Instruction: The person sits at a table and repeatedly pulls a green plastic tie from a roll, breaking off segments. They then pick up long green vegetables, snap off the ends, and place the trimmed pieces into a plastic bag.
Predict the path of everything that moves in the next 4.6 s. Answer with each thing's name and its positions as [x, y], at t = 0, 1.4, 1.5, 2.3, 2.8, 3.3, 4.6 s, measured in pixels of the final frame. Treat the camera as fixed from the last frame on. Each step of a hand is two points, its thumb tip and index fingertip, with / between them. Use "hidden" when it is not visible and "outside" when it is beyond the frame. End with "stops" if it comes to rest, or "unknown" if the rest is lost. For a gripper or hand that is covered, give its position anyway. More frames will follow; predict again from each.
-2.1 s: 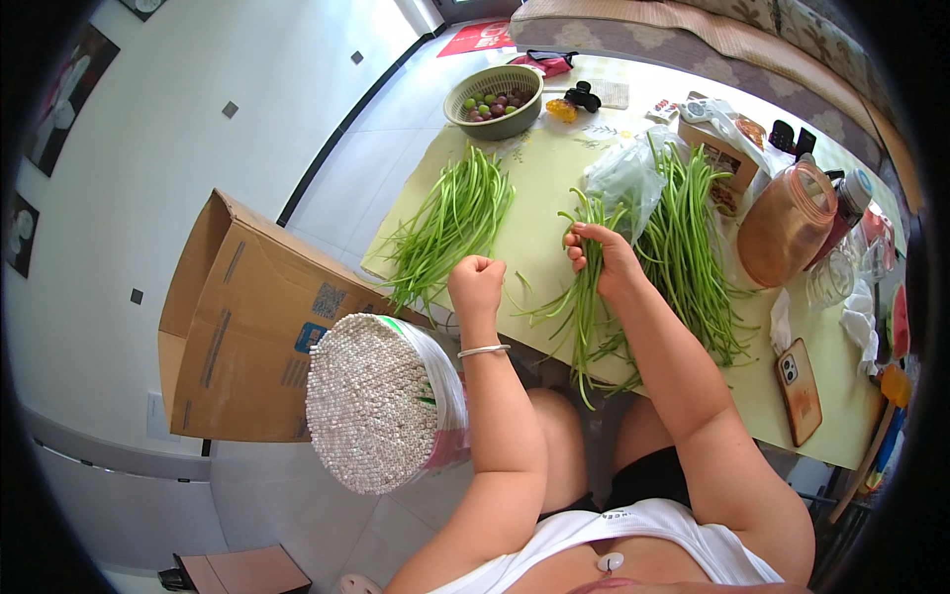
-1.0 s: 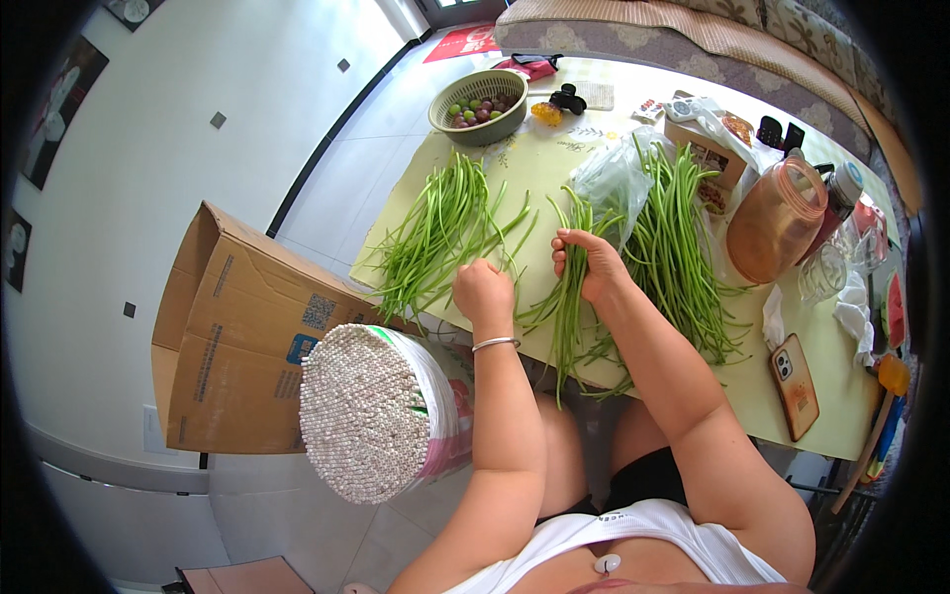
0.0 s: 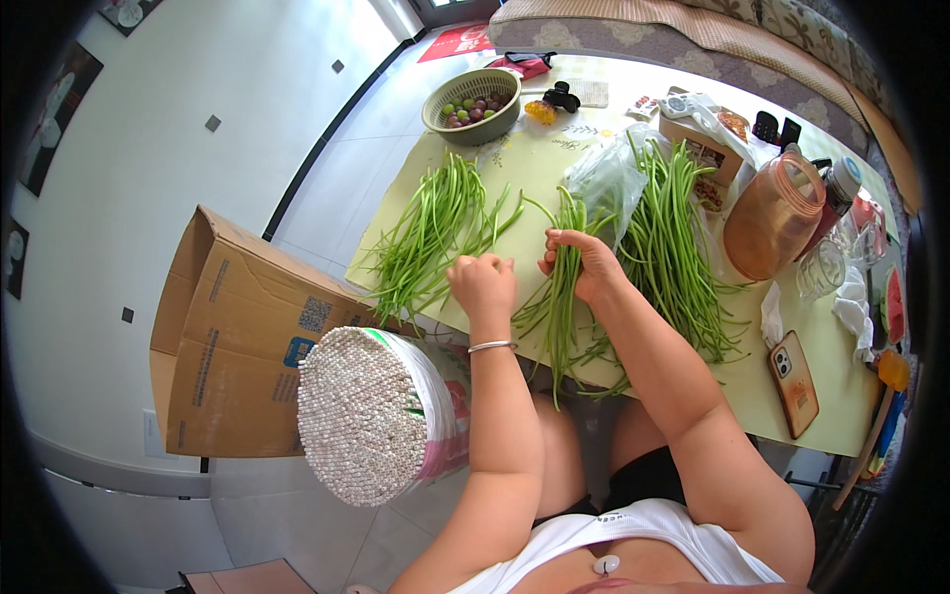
small handful of green stalks: [487, 247] [504, 242] [505, 239] [499, 237] [514, 236] [523, 240] [529, 245]
left hand: [506, 266]/[496, 258] [508, 261]/[498, 264] [508, 258]/[500, 259] [511, 250]/[509, 251] [520, 254]/[522, 250] [527, 259]/[528, 251] [531, 263]/[537, 259]

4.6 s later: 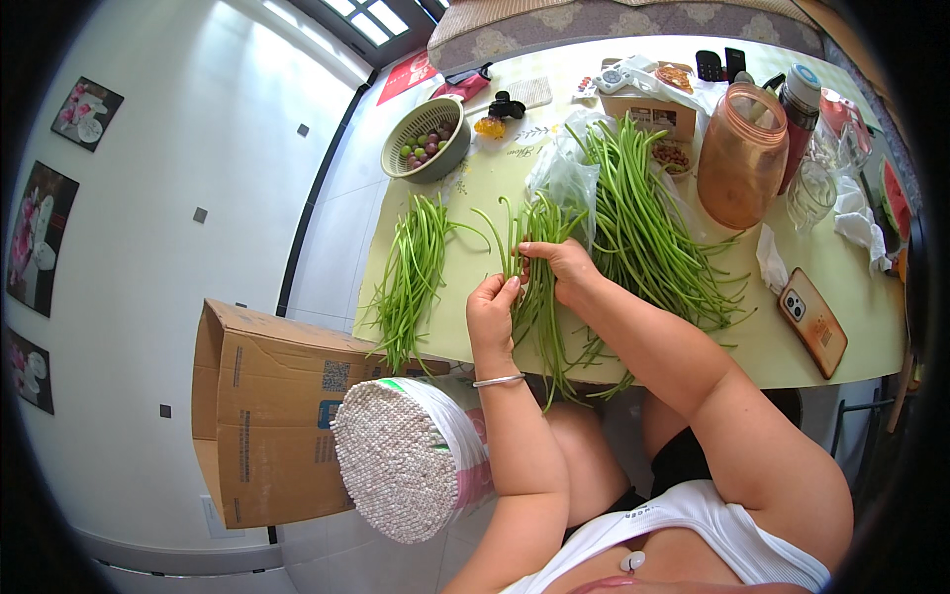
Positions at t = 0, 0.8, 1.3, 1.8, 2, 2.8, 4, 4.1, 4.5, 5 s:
left hand: [515, 279]/[521, 274] [518, 288]/[524, 291] [518, 278]/[519, 286] [460, 293]/[437, 288] [463, 295]/[445, 289] [517, 312]/[514, 329] [450, 296]/[401, 293] [455, 299]/[405, 291] [466, 302]/[447, 296] [467, 291]/[442, 280]

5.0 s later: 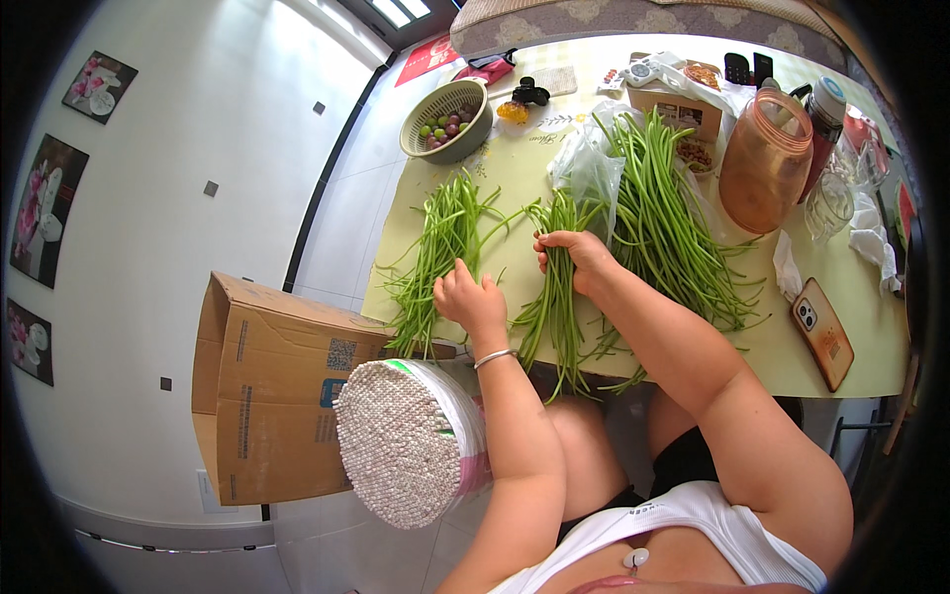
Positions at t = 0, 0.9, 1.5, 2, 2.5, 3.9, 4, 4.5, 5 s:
thick bunch of long green stalks: [560, 272] [561, 271] [563, 270] [575, 264] [588, 238] [564, 265] stops
few long green stalks: hidden [475, 254] [505, 250] [511, 243] [501, 249] [500, 245] [497, 249] [500, 251] [522, 256]
left hand: [481, 275]/[456, 262] [464, 267]/[456, 269] [501, 269]/[496, 265] [508, 265]/[501, 264] [536, 245]/[528, 248] [506, 265]/[491, 255] [500, 265]/[483, 256] [496, 272]/[489, 274] [525, 276]/[521, 276]

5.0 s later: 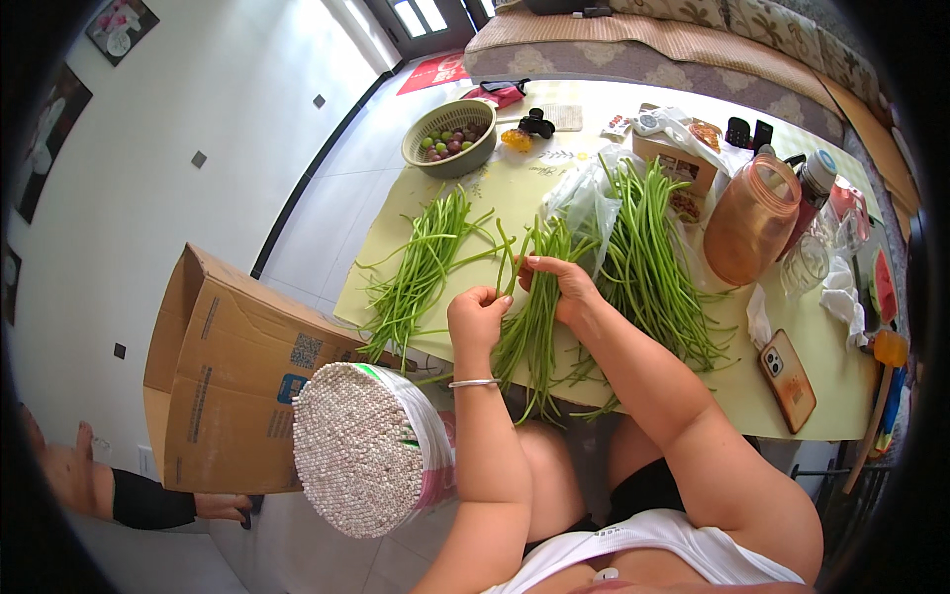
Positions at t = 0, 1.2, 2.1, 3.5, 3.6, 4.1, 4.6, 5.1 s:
left hand: [506, 300]/[500, 299] [516, 280]/[513, 288] [471, 287]/[455, 279] [487, 296]/[488, 280] [485, 293]/[481, 276] [524, 279]/[523, 265] [438, 304]/[416, 291] [461, 287]/[435, 262]

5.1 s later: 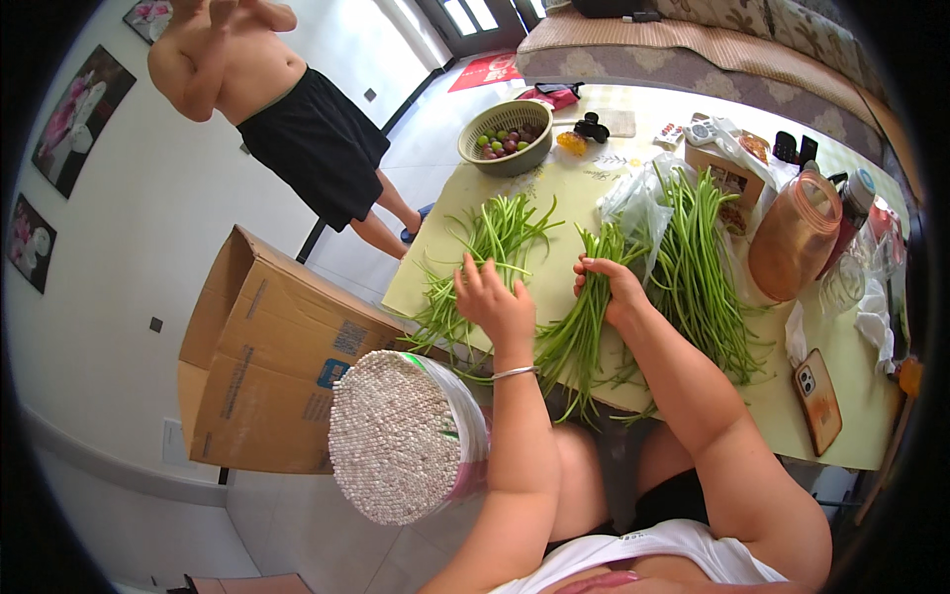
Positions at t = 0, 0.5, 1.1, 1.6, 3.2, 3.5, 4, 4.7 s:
few long green stalks: hidden hidden hidden [509, 259] [529, 268] [527, 265] [538, 250] [531, 276]
left hand: [511, 284]/[487, 258] [504, 281]/[501, 273] [534, 270]/[524, 259] [509, 283]/[509, 276] [533, 295]/[526, 284] [520, 285]/[515, 276] [529, 272]/[524, 263] [540, 282]/[538, 282]

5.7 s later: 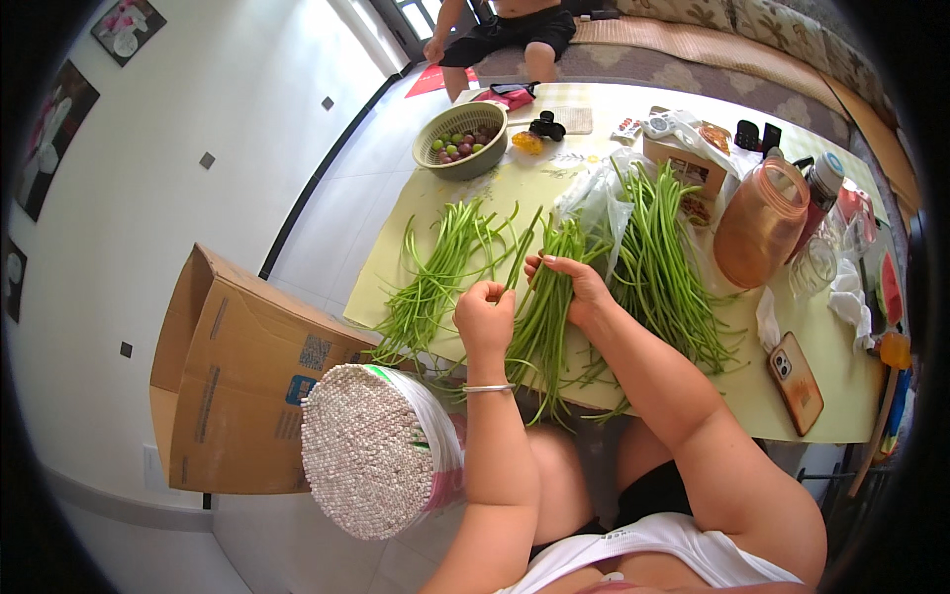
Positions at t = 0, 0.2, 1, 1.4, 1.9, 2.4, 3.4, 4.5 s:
left hand: [504, 290]/[495, 291] [515, 301]/[507, 300] [491, 288]/[477, 274] [511, 293]/[500, 276] [503, 299]/[498, 294] [494, 290]/[494, 284] [532, 293]/[526, 294] [476, 287]/[443, 278]

